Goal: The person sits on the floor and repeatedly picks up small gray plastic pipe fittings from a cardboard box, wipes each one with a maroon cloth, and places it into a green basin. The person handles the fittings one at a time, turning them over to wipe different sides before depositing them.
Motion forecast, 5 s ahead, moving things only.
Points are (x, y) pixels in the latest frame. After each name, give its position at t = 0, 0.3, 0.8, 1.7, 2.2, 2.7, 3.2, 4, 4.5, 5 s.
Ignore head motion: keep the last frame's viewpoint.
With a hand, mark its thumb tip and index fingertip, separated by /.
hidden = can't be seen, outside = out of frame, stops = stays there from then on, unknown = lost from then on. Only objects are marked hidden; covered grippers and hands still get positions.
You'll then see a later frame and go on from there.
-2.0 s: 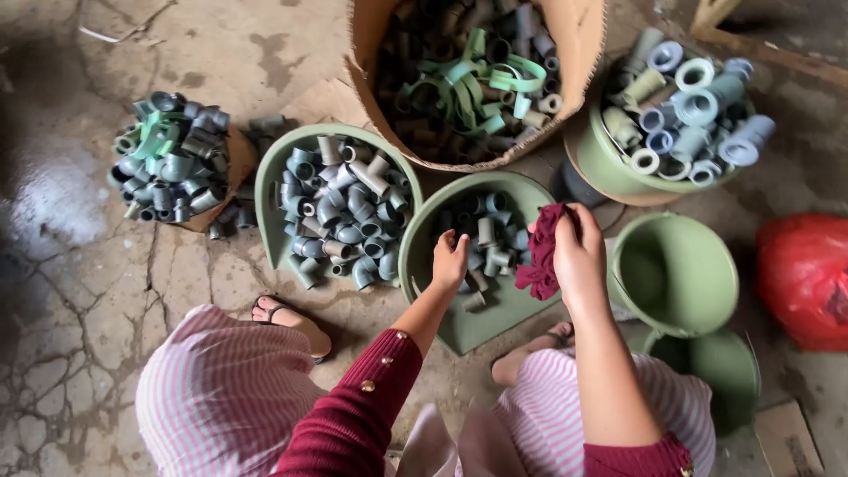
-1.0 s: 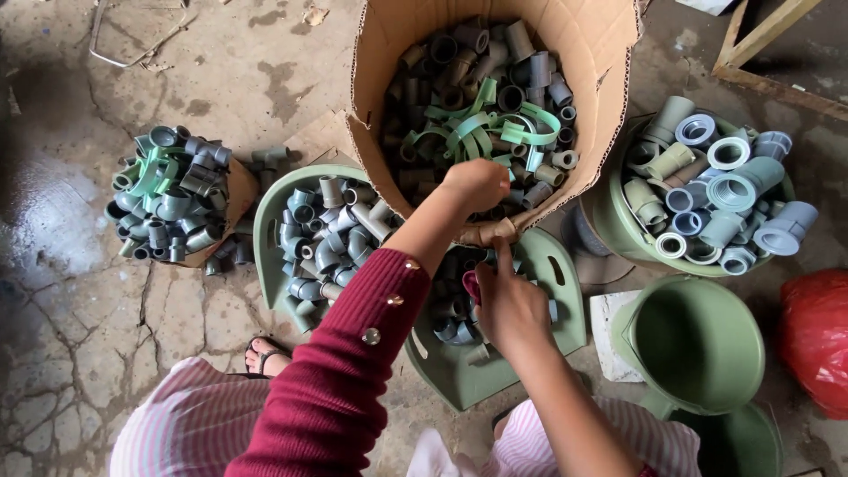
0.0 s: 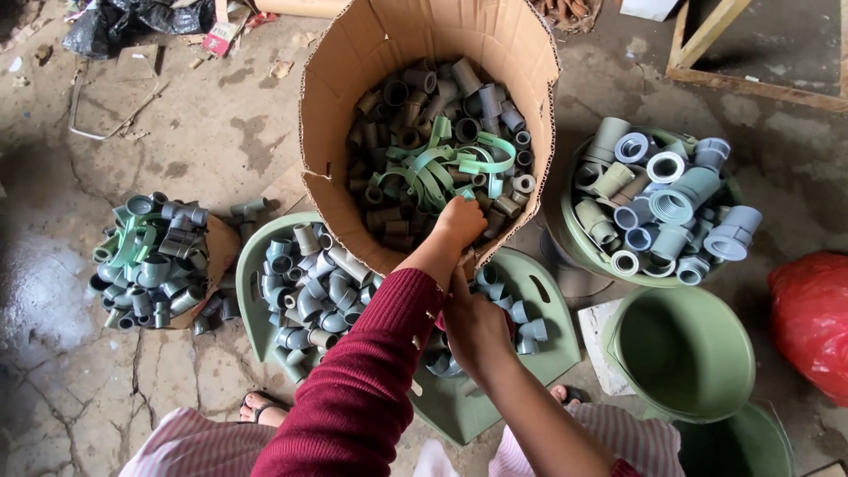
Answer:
maroon cloth: (436, 339) (461, 303) (388, 364) (372, 404) (386, 422) (407, 375) (371, 416) (387, 411) (399, 416) (372, 440)
small blue-gray pipe fitting: hidden (460, 189) (430, 240) (356, 366) (346, 392) (364, 388) (354, 345) (365, 382) (355, 387) (342, 376)
left hand: (471, 232)/(474, 229) (470, 190)/(462, 198) (375, 347)/(374, 348) (356, 391)/(345, 376) (329, 398)/(336, 379) (356, 397)/(353, 383) (327, 341)/(353, 355) (360, 402)/(361, 388) (340, 397)/(361, 368) (324, 359)/(357, 350)
right hand: (455, 312)/(452, 277) (459, 313)/(459, 297) (388, 389)/(386, 346) (351, 379)/(367, 365) (327, 381)/(351, 384) (373, 373)/(385, 373) (348, 420)/(360, 407) (377, 371)/(384, 353) (379, 388)/(383, 382) (361, 404)/(362, 368)

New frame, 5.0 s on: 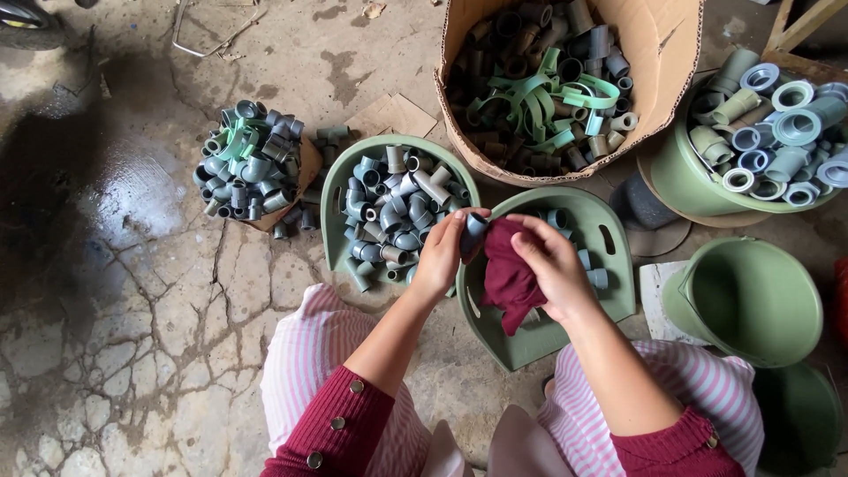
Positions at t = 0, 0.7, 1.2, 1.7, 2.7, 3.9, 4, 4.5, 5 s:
maroon cloth: (509, 273) (479, 281) (517, 304) (709, 222) (611, 186) (554, 230) (556, 232) (579, 209) (524, 249)
small blue-gray pipe fitting: (473, 232) (469, 269) hidden hidden hidden hidden hidden hidden hidden
gray-green straight pipe fitting: hidden hidden hidden hidden hidden hidden hidden (546, 141) (504, 259)
left hand: (461, 213)/(489, 212) (477, 241)/(479, 240) (508, 267)/(522, 239) (489, 308)/(484, 322) (500, 127)/(505, 125) (524, 162)/(523, 162) (522, 162)/(518, 163) (548, 132)/(536, 131) (523, 276)/(528, 275)
right hand: (509, 236)/(505, 216) (475, 292)/(482, 280) (516, 266)/(515, 284) (785, 188)/(745, 190) (612, 188)/(617, 142) (568, 245)/(561, 187) (569, 245)/(561, 189) (582, 216)/(592, 170) (515, 260)/(520, 220)

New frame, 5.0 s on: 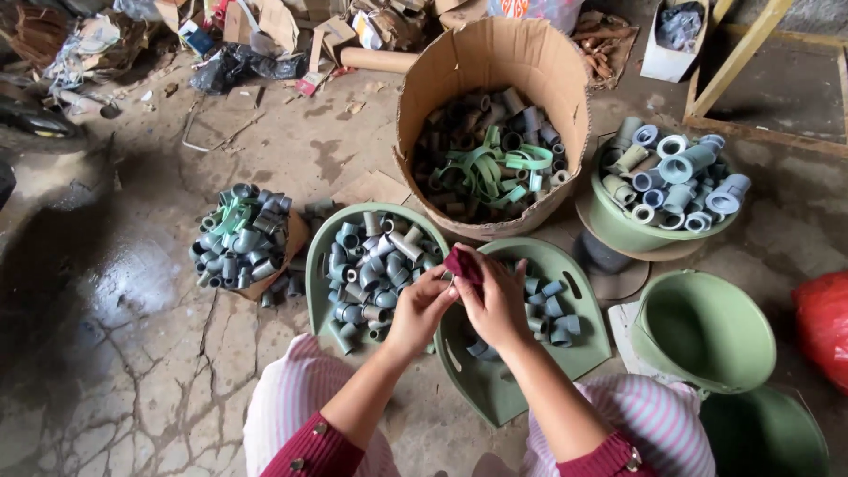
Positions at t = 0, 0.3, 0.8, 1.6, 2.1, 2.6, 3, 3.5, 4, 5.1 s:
maroon cloth: (462, 268) (436, 290) (458, 319) (478, 271) (455, 274) (448, 311) (458, 310) (490, 248) (442, 293) (436, 286)
gray-green straight pipe fitting: (447, 277) (452, 284) (462, 296) (464, 294) (425, 268) (429, 297) (434, 276) (417, 261) (409, 303) (416, 273)
left hand: (463, 290)/(469, 289) (434, 278)/(439, 288) (460, 303)/(464, 307) (473, 300)/(456, 261) (422, 279)/(419, 252) (410, 271)/(418, 300) (427, 289)/(433, 255) (429, 276)/(415, 237) (420, 285)/(435, 259) (405, 270)/(429, 257)
right hand: (456, 277)/(457, 244) (429, 317)/(419, 284) (476, 247)/(455, 291) (495, 252)/(490, 255) (453, 267)/(461, 251) (464, 322)/(458, 314) (467, 257)/(457, 295) (478, 237)/(509, 221) (421, 319)/(430, 298) (426, 302)/(437, 258)

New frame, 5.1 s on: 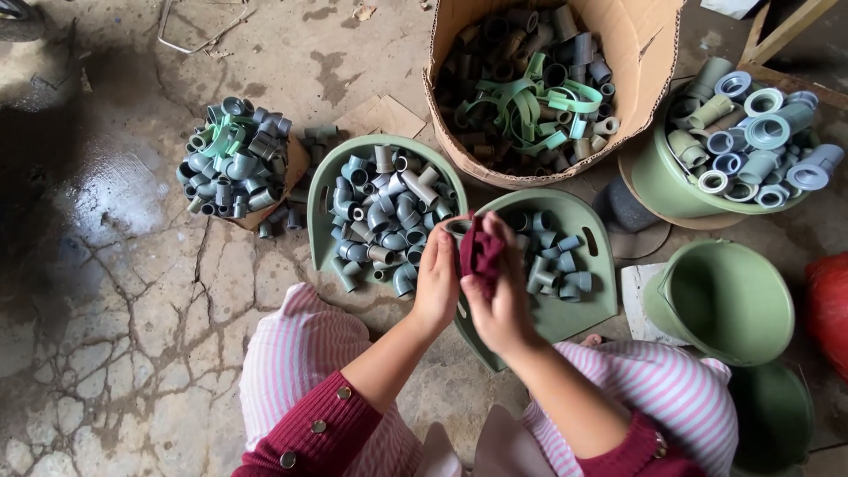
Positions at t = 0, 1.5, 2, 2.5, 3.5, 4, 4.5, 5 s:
maroon cloth: (481, 254) (522, 209) (529, 250) (517, 255) (550, 225) (503, 264) (493, 249) (575, 201)
left hand: (444, 232)/(471, 217) (484, 122)/(477, 109) (552, 170)/(549, 174) (536, 188)/(568, 168) (508, 212)/(517, 213) (488, 267)/(479, 260) (466, 228)/(468, 228) (455, 221)/(466, 214)
right hand: (468, 271)/(486, 223) (520, 223)/(530, 188) (531, 254)/(535, 257) (519, 262)/(529, 263) (545, 242)/(551, 193) (507, 246)/(507, 231) (496, 248)/(500, 216) (593, 183)/(579, 192)

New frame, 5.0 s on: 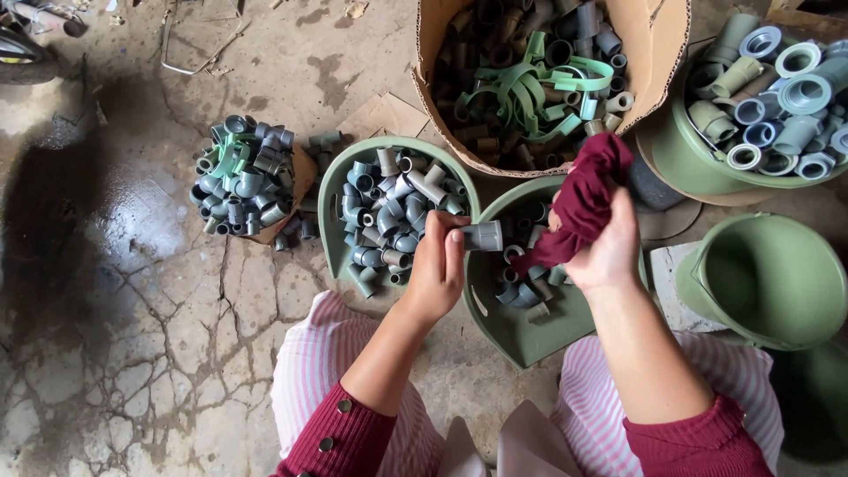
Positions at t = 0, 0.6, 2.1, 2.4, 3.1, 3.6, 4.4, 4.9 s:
maroon cloth: (580, 199) (494, 258) (526, 241) (531, 251) (507, 267) (510, 285) (652, 218) (667, 194)
small dark gray pipe fitting: (482, 237) (483, 260) (496, 257) (511, 269) (501, 235) (482, 279) (530, 297) (540, 291)
left hand: (451, 232)/(463, 222) (456, 233)/(473, 223) (492, 269)/(496, 237) (502, 290)/(511, 254) (473, 253)/(481, 203) (481, 255)/(482, 281) (519, 303)/(517, 328) (541, 271)/(532, 265)
right hand: (599, 177)/(585, 188) (498, 236)/(478, 226) (519, 237)/(517, 242) (521, 234)/(516, 235) (492, 253)/(501, 239) (514, 290)/(491, 262) (669, 186)/(667, 187) (697, 161)/(689, 167)

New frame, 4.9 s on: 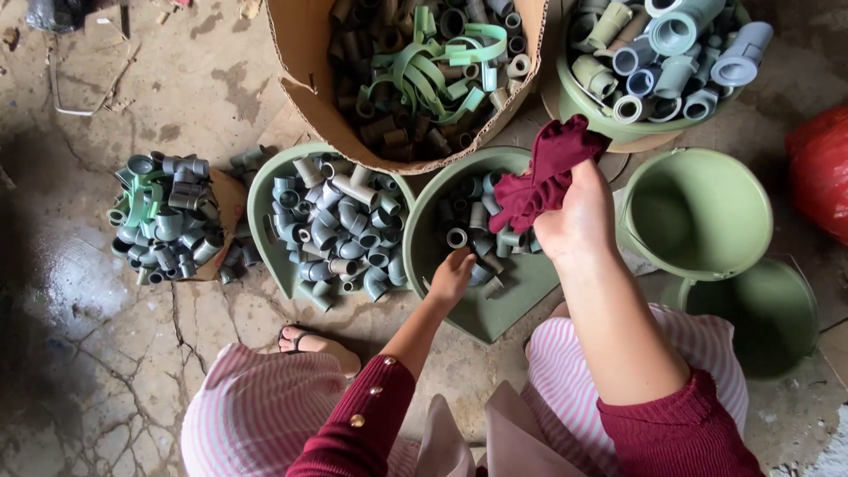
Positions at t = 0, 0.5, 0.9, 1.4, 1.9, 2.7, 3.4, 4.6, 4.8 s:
maroon cloth: (543, 172) (434, 214) (429, 227) (429, 202) (420, 181) (450, 198) (437, 284) (374, 255) (336, 313)
large gray pipe elbow: hidden hidden hidden hidden hidden (395, 140) (374, 297) (351, 285) (323, 286)
left hand: (474, 255)/(468, 250) (371, 124)/(370, 115) (400, 109)/(390, 117) (384, 4)/outside (396, 15)/(369, 20) (362, 133)/(365, 96) (331, 288)/(375, 266) (304, 263)/(337, 235) (281, 272)/(271, 232)
right hand: (562, 135)/(560, 139) (447, 234)/(431, 164) (445, 237)/(433, 166) (440, 212)/(427, 168) (417, 180)/(417, 163) (439, 196)/(477, 130) (424, 242)/(427, 230) (374, 260)/(366, 237) (325, 328)/(335, 271)

